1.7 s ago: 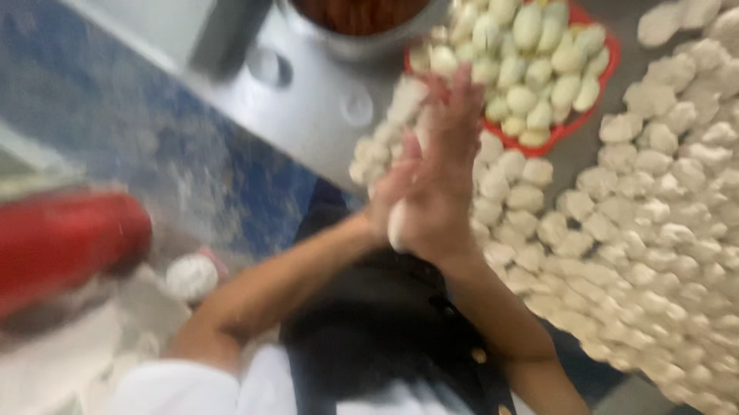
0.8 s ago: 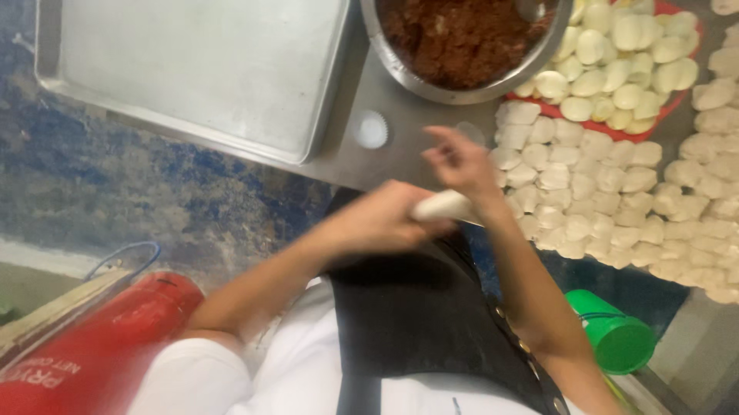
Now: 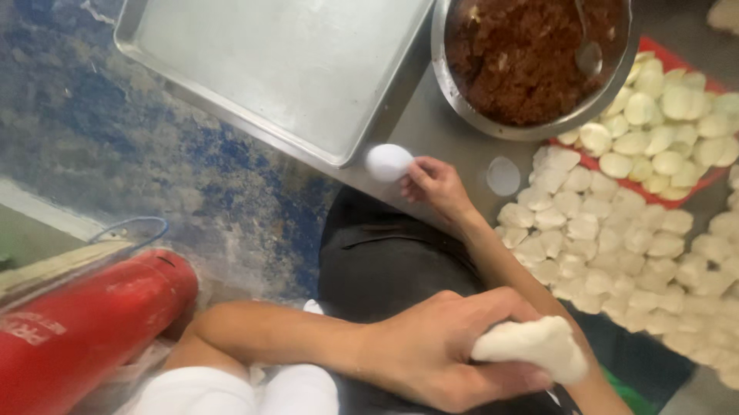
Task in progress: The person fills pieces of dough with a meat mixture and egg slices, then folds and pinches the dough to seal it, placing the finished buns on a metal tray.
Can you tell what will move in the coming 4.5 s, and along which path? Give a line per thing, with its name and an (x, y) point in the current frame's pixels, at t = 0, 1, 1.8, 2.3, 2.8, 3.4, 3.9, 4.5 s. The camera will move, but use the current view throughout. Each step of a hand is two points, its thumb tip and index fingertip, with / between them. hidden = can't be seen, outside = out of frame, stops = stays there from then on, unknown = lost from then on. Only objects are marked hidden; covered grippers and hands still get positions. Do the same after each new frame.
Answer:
white dough wrapper / bun: (533, 347) (456, 197) (424, 145) (446, 132) (470, 104) (398, 80) (450, 119) (465, 104)
metal fork: hidden hidden (496, 92) (481, 115) (480, 109) (453, 93) (487, 123) (498, 119)
white paper liner: (389, 163) (422, 133) stops
left hand: (534, 385)/(541, 343) (452, 187)/(466, 182) (424, 140)/(430, 135) (445, 128)/(452, 124) (448, 87)/(470, 84) (389, 61)/(401, 61) (441, 103)/(455, 102) (470, 96)/(470, 82)
right hand: (412, 166)/(402, 169) (485, 50)/(507, 19) (513, 118)/(514, 115) (502, 127)/(494, 116) (502, 141)/(499, 119) (472, 125)/(471, 95) (509, 146)/(504, 129) (518, 170)/(526, 135)

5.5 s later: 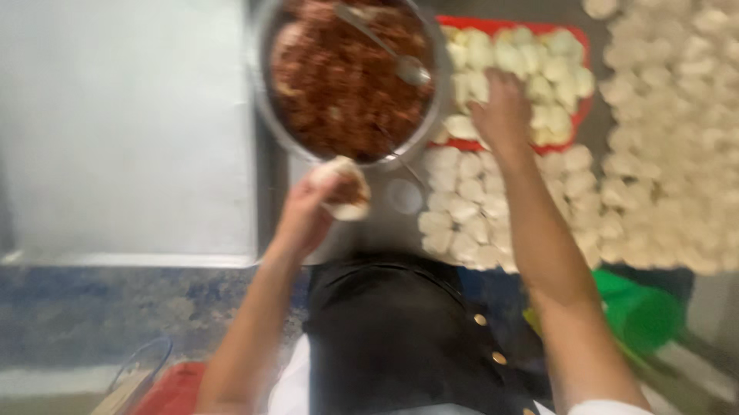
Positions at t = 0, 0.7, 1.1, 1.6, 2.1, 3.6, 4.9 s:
white dough wrapper / bun: (343, 189) (331, 211) (316, 231) (331, 237) (320, 234) (225, 210) (200, 142)
boiled egg slice: hidden (377, 228) (362, 217) (372, 220) (328, 232) (221, 209) (201, 151)
left hand: (329, 177)/(342, 165) (328, 202)/(337, 194) (315, 220)/(325, 210) (333, 228)/(340, 220) (308, 228)/(330, 208) (213, 209)/(231, 182) (203, 165)/(206, 126)
right hand: (472, 100)/(487, 70) (376, 238)/(379, 217) (357, 226)/(361, 205) (365, 224)/(368, 207) (333, 240)/(338, 223) (385, 301)/(416, 321) (227, 157)/(238, 142)

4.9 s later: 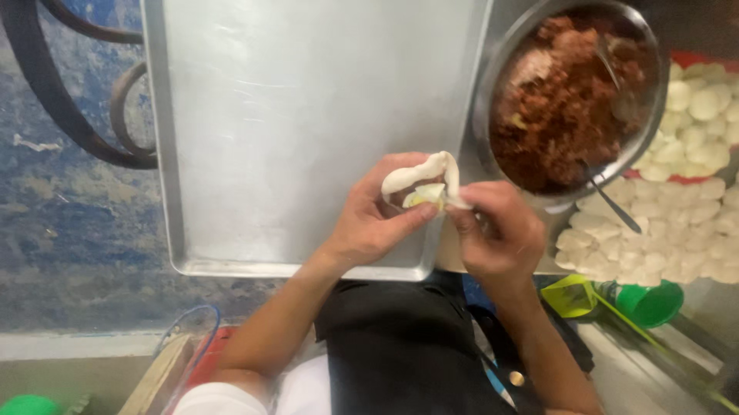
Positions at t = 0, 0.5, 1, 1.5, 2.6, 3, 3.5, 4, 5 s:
white dough wrapper / bun: (421, 184) (569, 293) (575, 317) (569, 312) (611, 368) outside (575, 368) (559, 334) (644, 390)
boiled egg slice: (425, 197) (550, 274) (557, 301) (543, 292) hidden hidden hidden hidden hidden
left hand: (430, 215)/(431, 167) (554, 286)/(564, 250) (560, 315)/(566, 274) (540, 292)/(542, 253) (584, 381)/(591, 316) (582, 403)/(587, 335) (561, 343)/(566, 315) (517, 310)/(541, 274) (579, 378)/(597, 298)
right hand: (454, 209)/(465, 192) (567, 281)/(588, 276) (565, 303)/(578, 291) (563, 310)/(585, 307) (575, 322)/(593, 314) (581, 348)/(603, 341) (561, 341)/(575, 335) (559, 312)/(568, 299) (620, 353)/(641, 341)

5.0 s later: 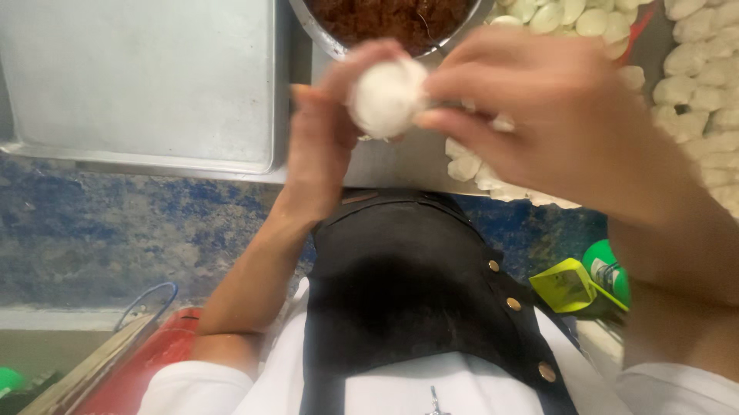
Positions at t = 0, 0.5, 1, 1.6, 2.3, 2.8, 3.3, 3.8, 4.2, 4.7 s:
white dough wrapper / bun: (387, 98) (382, 154) (329, 91) (228, 99) (237, 115) stops
white dough piece: (460, 167) (460, 167) (460, 167) (460, 167) (460, 167) (463, 164) (427, 149) (388, 108) (422, 105) (390, 85)
white paper liner: (320, 102) (320, 102) (305, 104) (211, 78) (239, 97) stops
left hand: (312, 102)/(392, 58) (306, 137)/(311, 122) (291, 118)/(317, 114) (212, 188)/(260, 153) (253, 132)/(231, 105) (402, 146)/(401, 111) (389, 71)/(455, 55) (339, 20)/outside (358, 37)/outside (324, 28)/outside
right hand: (435, 133)/(441, 95) (380, 171)/(378, 132) (333, 114)/(334, 74) (243, 124)/(232, 71) (460, 168)/(461, 153) (463, 173)/(476, 156) (430, 136)/(426, 125) (342, 101)/outside (441, 29)/outside (406, 128)/(413, 99)

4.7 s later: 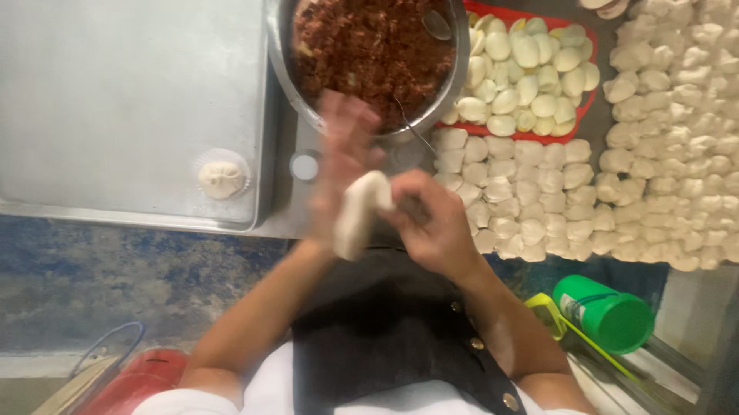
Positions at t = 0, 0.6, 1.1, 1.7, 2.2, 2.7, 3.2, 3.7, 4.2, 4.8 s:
white dough piece: (361, 212) (376, 204) (403, 194) (311, 179) (323, 184) (343, 173) (398, 163) stops
metal fork: (416, 130) (431, 133) (421, 143) (381, 140) (374, 157) (415, 135) (537, 128) (603, 24) (600, 35) (614, 34)
left hand: (311, 142)/(340, 88) (358, 202)/(368, 203) (383, 200)/(397, 198) (323, 190)/(325, 179) (332, 187)/(337, 179) (335, 177)/(346, 173) (372, 161)/(386, 163) stops
right hand: (381, 209)/(386, 187) (433, 154)/(445, 129) (433, 167)/(430, 145) (397, 167)/(395, 151) (393, 162)/(385, 161) (469, 137)/(444, 139) (581, 157)/(558, 139) (586, 72)/(593, 55) (591, 76)/(600, 53) (598, 74)/(608, 51)

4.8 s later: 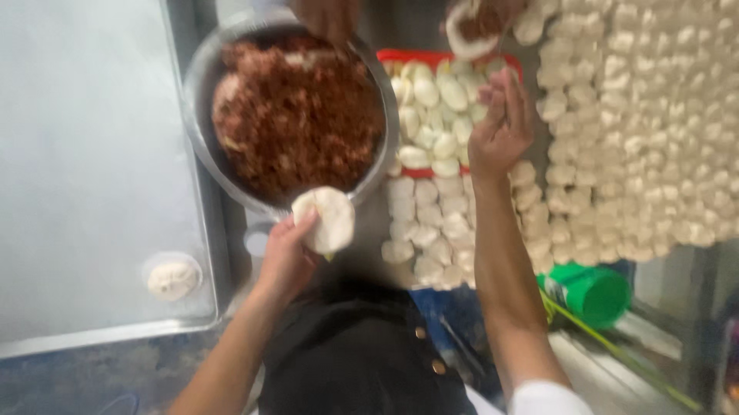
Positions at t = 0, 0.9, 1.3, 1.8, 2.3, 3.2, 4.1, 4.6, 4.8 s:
metal fork: (499, 55) (523, 48) (486, 72) (486, 61) (512, 70) (491, 75) (473, 60) (383, 142) (393, 136)
left hand: (313, 214)/(325, 208) (315, 209)/(328, 204) (314, 210)/(330, 209) (311, 211)/(326, 210) (314, 210)/(329, 213) (324, 209)/(340, 205) (320, 207)/(337, 203) (319, 210)/(335, 205) (316, 210)/(332, 209)
right hand: (497, 91)/(501, 69) (533, 84)/(531, 58) (487, 100)/(492, 78) (481, 98)/(486, 75) (502, 113)/(510, 87) (511, 101)/(510, 82) (479, 75)/(475, 57) (414, 156)/(406, 158) (410, 165)/(403, 149)

